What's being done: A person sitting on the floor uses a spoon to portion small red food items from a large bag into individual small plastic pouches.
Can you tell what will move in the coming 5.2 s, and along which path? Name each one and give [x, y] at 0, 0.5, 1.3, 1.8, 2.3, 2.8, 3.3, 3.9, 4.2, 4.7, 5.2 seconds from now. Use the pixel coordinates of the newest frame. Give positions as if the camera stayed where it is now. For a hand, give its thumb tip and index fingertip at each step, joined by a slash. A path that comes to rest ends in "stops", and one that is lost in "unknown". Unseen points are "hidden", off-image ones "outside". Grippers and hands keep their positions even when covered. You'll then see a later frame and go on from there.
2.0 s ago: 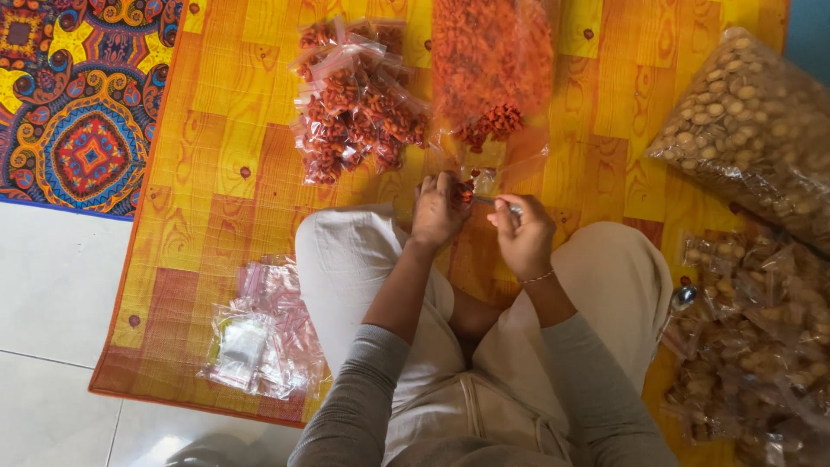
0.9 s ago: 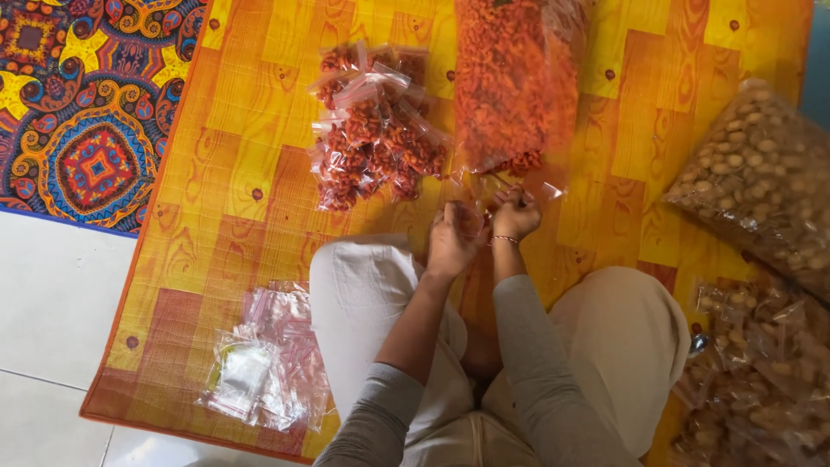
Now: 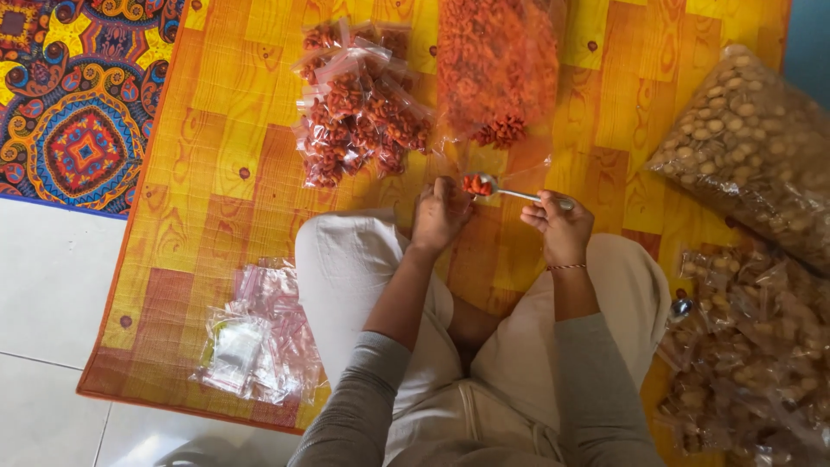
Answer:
metal spoon: [516, 195] [488, 213] [504, 170] [492, 149] [512, 158] [513, 207] [482, 218] [485, 175] [495, 156] [496, 154] [522, 193]
right hand: [549, 192]/[545, 193] [498, 213]/[500, 208] [520, 176]/[521, 178] [508, 155]/[507, 158] [529, 163]/[526, 164] [541, 204]/[539, 205] [490, 224]/[492, 219] [511, 174]/[510, 177] [509, 151]/[506, 158] [518, 159]/[514, 163] [553, 191]/[550, 193]

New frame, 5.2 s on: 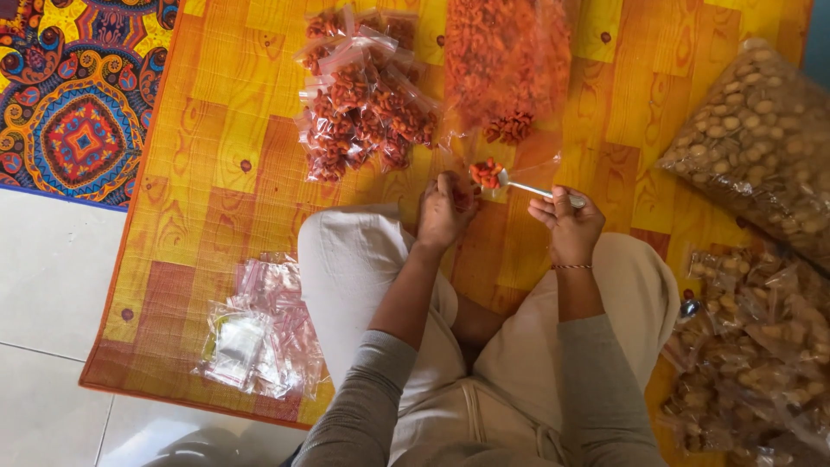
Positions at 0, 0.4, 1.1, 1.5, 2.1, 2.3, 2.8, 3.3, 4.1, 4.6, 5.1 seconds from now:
metal spoon: [532, 189] [503, 206] [496, 188] [493, 201] stops
small clear zip pouch: [462, 193] [467, 196] [461, 193] [480, 203] [491, 206] [489, 197] [485, 190] [486, 190] [488, 190] [489, 180] [486, 189]
left hand: [475, 205]/[455, 180] [473, 213]/[458, 185] [482, 205]/[454, 178] [496, 232]/[475, 179] [498, 220]/[496, 212] [494, 190]/[494, 191] [487, 165]/[483, 180] [488, 167]/[485, 168] [494, 166]/[492, 164] [477, 160]/[483, 146] [473, 177]/[481, 172]
right hand: [563, 187]/[559, 189] [518, 207]/[519, 204] [515, 214]/[523, 205] [497, 208]/[497, 207] [515, 196]/[511, 189] [493, 196]/[496, 181] [491, 169]/[490, 178] [488, 172]/[489, 174] [490, 162]/[492, 162] [507, 172]/[506, 166] [509, 177]/[504, 171]

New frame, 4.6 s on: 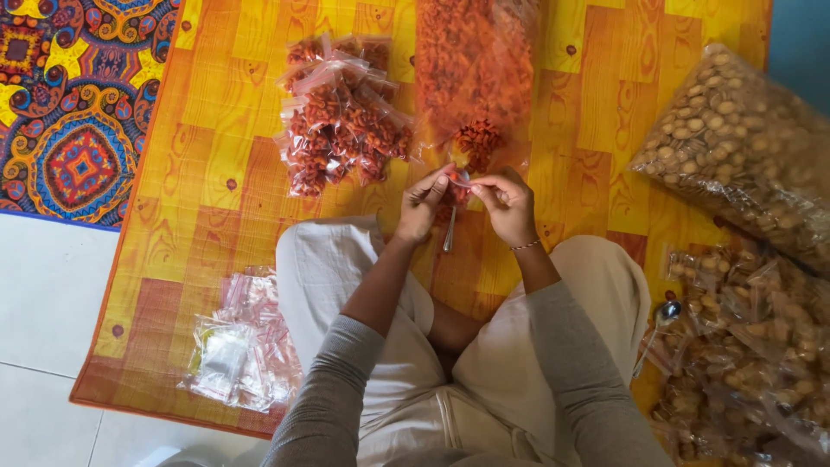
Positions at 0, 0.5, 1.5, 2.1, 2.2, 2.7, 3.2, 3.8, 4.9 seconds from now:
small clear zip pouch: [458, 192] [454, 201] [458, 217] [453, 216] [453, 217] [452, 215] [463, 212] [460, 196] [457, 213]
left hand: [444, 174]/[451, 161] [440, 190]/[448, 185] [451, 208]/[455, 208] [454, 207]/[456, 199] [456, 210]/[457, 200] [455, 215]/[454, 210] [453, 213]/[453, 211] [461, 217]/[448, 212] [453, 223]/[453, 210]
right hand: [474, 184]/[472, 178] [475, 188]/[470, 183] [472, 202]/[471, 192] [461, 204]/[460, 198] [461, 203]/[461, 198] [456, 209]/[456, 207] [480, 200]/[479, 199] [472, 201]/[474, 201] [468, 209]/[469, 207]

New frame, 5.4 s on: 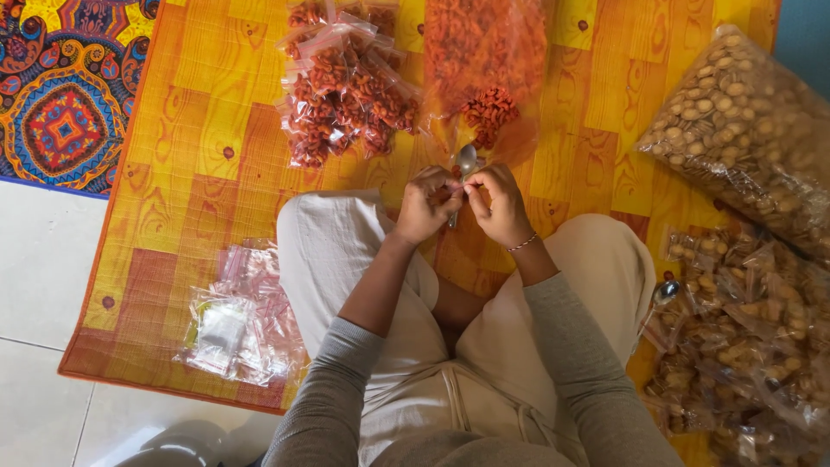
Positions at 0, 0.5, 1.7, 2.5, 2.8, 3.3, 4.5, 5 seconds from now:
small clear zip pouch: [463, 189] [467, 187] [472, 190] [461, 201] [456, 189] [423, 175] [359, 73] [375, 87]
left hand: [462, 192]/[460, 189] [461, 188]/[460, 187] [457, 182]/[453, 185] [450, 175]/[454, 180] [458, 192]/[446, 167] [420, 177]/[409, 164] [273, 255]/[256, 241] [245, 261]/[246, 260]
right hand: [467, 185]/[469, 186] [483, 179]/[485, 181] [486, 179]/[498, 180] [481, 180]/[482, 182] [463, 191]/[464, 188] [420, 180]/[429, 170] [369, 73]/[375, 65] [479, 167]/[476, 159]

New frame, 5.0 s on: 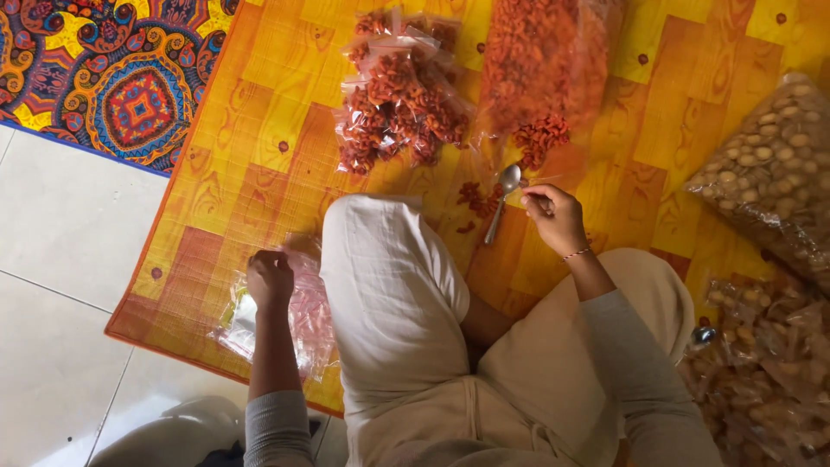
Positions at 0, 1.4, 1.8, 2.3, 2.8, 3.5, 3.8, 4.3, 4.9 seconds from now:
metal spoon: [501, 202] [501, 202] [501, 202] [501, 202] [501, 202] [507, 203] [523, 185] [549, 193] [550, 175]
small clear zip pouch: [283, 263] [487, 221] [493, 222] [496, 230] [491, 232] [472, 221] [474, 255] [481, 369] [503, 192]
empty clear zip pouch: [298, 252] [258, 210] stops
left hand: [284, 261]/[285, 259] [494, 228]/[495, 218] [499, 222]/[490, 220] [499, 242]/[501, 217] [492, 247]/[497, 223] [503, 236]/[491, 208] [517, 346]/[518, 287] [499, 441]/[520, 384] [514, 220]/[510, 192]
right hand: [526, 200]/[524, 191] [490, 223]/[503, 213] [514, 217]/[516, 211] [492, 234]/[497, 229] [498, 234]/[498, 233] [500, 214]/[512, 219] [535, 196]/[538, 188] [562, 192]/[562, 190] [561, 177]/[564, 179]

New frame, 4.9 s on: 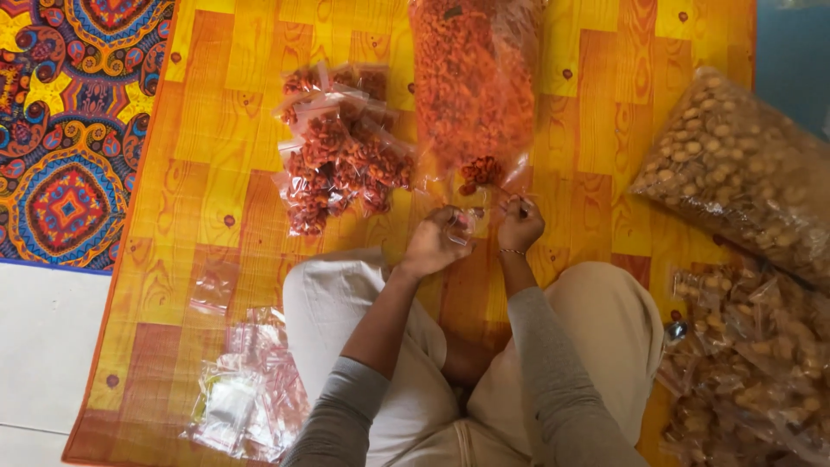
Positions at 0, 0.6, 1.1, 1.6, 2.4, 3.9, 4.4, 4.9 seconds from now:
metal spoon: [506, 196] [513, 198] [523, 232] [498, 240] [493, 217] [514, 218] [501, 245] [502, 242]
left hand: [477, 252]/[467, 224] [473, 239]/[460, 217] [467, 247]/[459, 222] [469, 250]/[462, 223] [471, 235]/[449, 220] [467, 234]/[451, 218] [461, 247]/[453, 220] [461, 243]/[454, 223]
right hand: [517, 195]/[520, 196] [533, 202]/[531, 199] [555, 231]/[550, 228] [517, 238]/[516, 235] [507, 223]/[508, 222] [544, 226]/[539, 222] [529, 251]/[525, 247] [520, 251]/[520, 246]

